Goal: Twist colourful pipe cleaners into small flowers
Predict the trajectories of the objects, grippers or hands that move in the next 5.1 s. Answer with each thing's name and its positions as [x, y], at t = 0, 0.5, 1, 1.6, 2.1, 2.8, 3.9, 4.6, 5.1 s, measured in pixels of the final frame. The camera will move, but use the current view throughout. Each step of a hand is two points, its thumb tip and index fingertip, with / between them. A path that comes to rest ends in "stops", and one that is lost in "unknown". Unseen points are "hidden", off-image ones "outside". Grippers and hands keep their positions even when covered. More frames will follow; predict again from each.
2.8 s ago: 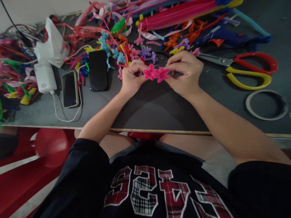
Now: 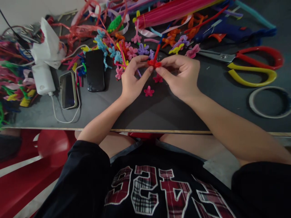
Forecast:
red pipe cleaner flower: [155, 64] [153, 66] [152, 67] [153, 71] [153, 67] [153, 68] [155, 65] [153, 67] [153, 67]
left hand: [150, 68]/[149, 58] [149, 68]/[150, 64] [149, 70]/[149, 66] [151, 73]/[150, 69] [152, 70]/[151, 68] [154, 71]/[152, 70] [152, 68]/[152, 66] [152, 70]/[151, 76] [152, 70]/[150, 77]
right hand: [151, 69]/[153, 65] [155, 66]/[155, 69] [151, 68]/[155, 71] [150, 75]/[152, 77] [155, 72]/[157, 69] [151, 75]/[156, 74] [156, 67]/[155, 69] [153, 71]/[152, 72] [156, 69]/[153, 74]

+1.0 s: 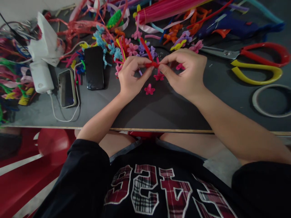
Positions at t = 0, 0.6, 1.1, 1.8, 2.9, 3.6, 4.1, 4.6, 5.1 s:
left hand: [150, 68]/[150, 63] [152, 70]/[151, 67] [153, 67]/[152, 66] [155, 69]/[153, 68] [153, 66]/[153, 63] [153, 68]/[151, 73] [153, 67]/[151, 74] [156, 66]/[155, 77] [157, 69]/[150, 74]
right hand: [152, 65]/[156, 69] [151, 72]/[153, 74] [156, 70]/[158, 66] [152, 73]/[157, 71] [157, 64]/[156, 66] [154, 69]/[153, 70] [157, 66]/[154, 72] [151, 69]/[156, 70] [164, 56]/[159, 62]

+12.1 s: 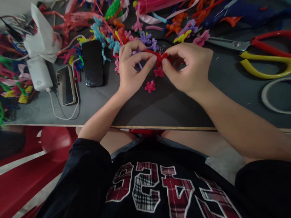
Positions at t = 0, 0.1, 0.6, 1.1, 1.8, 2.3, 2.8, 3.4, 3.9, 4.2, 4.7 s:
red pipe cleaner flower: [161, 58] [162, 57] [162, 58] [162, 61] [162, 53] [158, 55] [156, 59] [155, 61] [154, 55] [153, 55] [157, 53]
left hand: [156, 58]/[152, 58] [158, 60]/[153, 60] [158, 58]/[154, 62] [161, 65]/[155, 66] [153, 54]/[151, 67] [160, 56]/[155, 59] [159, 59]/[155, 60] [158, 61]/[155, 63] [156, 53]/[152, 57] [154, 50]/[153, 58] [157, 57]/[153, 54]
right hand: [155, 61]/[159, 63] [155, 62]/[160, 63] [153, 62]/[156, 62] [150, 65]/[154, 63] [162, 45]/[158, 55] [153, 61]/[155, 53] [152, 63]/[158, 65] [154, 64]/[156, 70] [152, 57]/[157, 59] [148, 62]/[153, 63] [158, 55]/[157, 62]

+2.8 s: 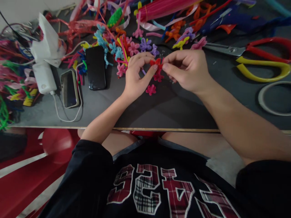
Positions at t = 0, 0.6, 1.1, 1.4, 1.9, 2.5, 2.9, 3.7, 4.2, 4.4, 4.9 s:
red pipe cleaner flower: [156, 64] [155, 66] [155, 60] [153, 60] [157, 59] [156, 66] [156, 67] [160, 57] [159, 64] [157, 67] [162, 72]
left hand: [159, 65]/[155, 65] [158, 66]/[155, 68] [157, 59]/[152, 62] [155, 56]/[153, 63] [157, 63]/[153, 60] [158, 66]/[154, 69] [159, 67]/[155, 71] [147, 55]/[154, 62] [162, 75]/[160, 67] [163, 72]/[160, 69] [167, 79]/[164, 79]
right hand: [152, 68]/[158, 70] [154, 69]/[156, 74] [153, 63]/[157, 65] [149, 67]/[153, 68] [158, 61]/[157, 67] [154, 71]/[156, 72] [158, 72]/[158, 76] [152, 70]/[157, 69] [155, 77]/[158, 76] [152, 77]/[158, 76] [161, 72]/[159, 76]

